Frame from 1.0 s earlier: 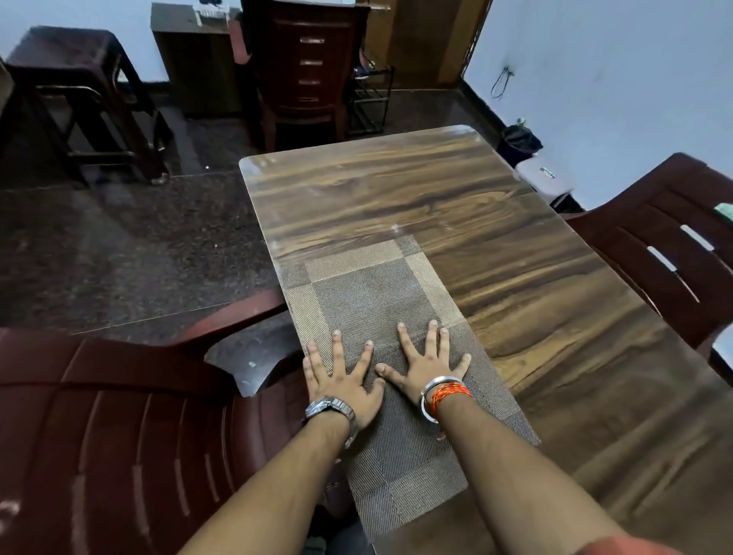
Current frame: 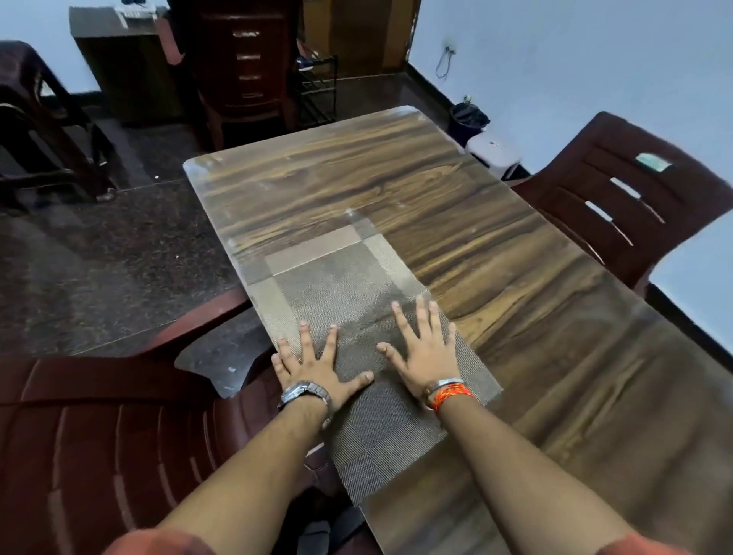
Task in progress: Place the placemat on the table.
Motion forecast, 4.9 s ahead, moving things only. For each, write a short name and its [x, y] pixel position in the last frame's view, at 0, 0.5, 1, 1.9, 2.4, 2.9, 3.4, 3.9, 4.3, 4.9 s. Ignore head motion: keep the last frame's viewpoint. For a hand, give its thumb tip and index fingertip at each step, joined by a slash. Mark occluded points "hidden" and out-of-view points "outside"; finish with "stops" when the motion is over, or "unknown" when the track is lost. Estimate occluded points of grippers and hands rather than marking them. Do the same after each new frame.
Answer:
left hand: [374, 370]/[330, 323] [593, 459]/[574, 386] outside outside outside outside outside outside outside outside
right hand: [382, 342]/[397, 303] [617, 470]/[665, 440] outside outside outside outside outside outside outside outside

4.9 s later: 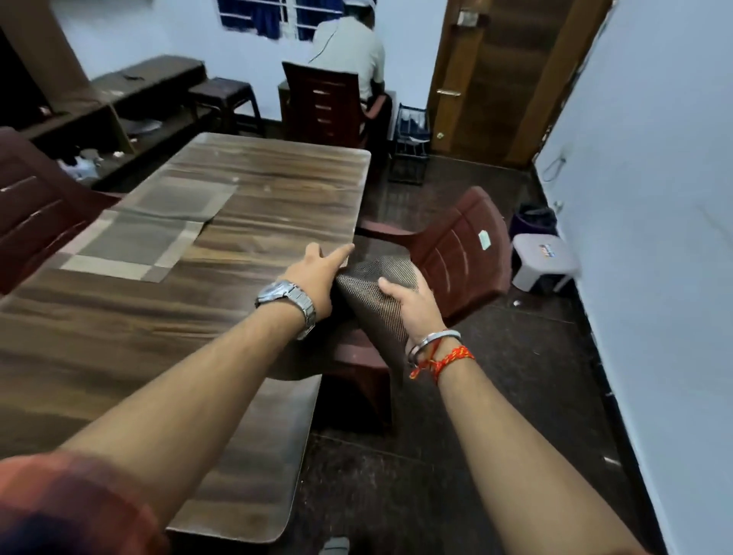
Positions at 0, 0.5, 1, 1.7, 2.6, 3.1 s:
grey-beige woven placemat: [357, 309] [360, 262] [330, 244] [298, 266] [292, 260] [293, 259]
left hand: [324, 298]/[351, 242] [333, 258]/[328, 277] [288, 188]/[275, 171] [332, 240]/[307, 231] [330, 232]/[306, 222] [331, 234]/[307, 223]
right hand: [376, 284]/[384, 264] [385, 233]/[391, 211] [373, 208]/[383, 188] [337, 254]/[364, 249] [333, 251]/[358, 240] [334, 252]/[358, 242]

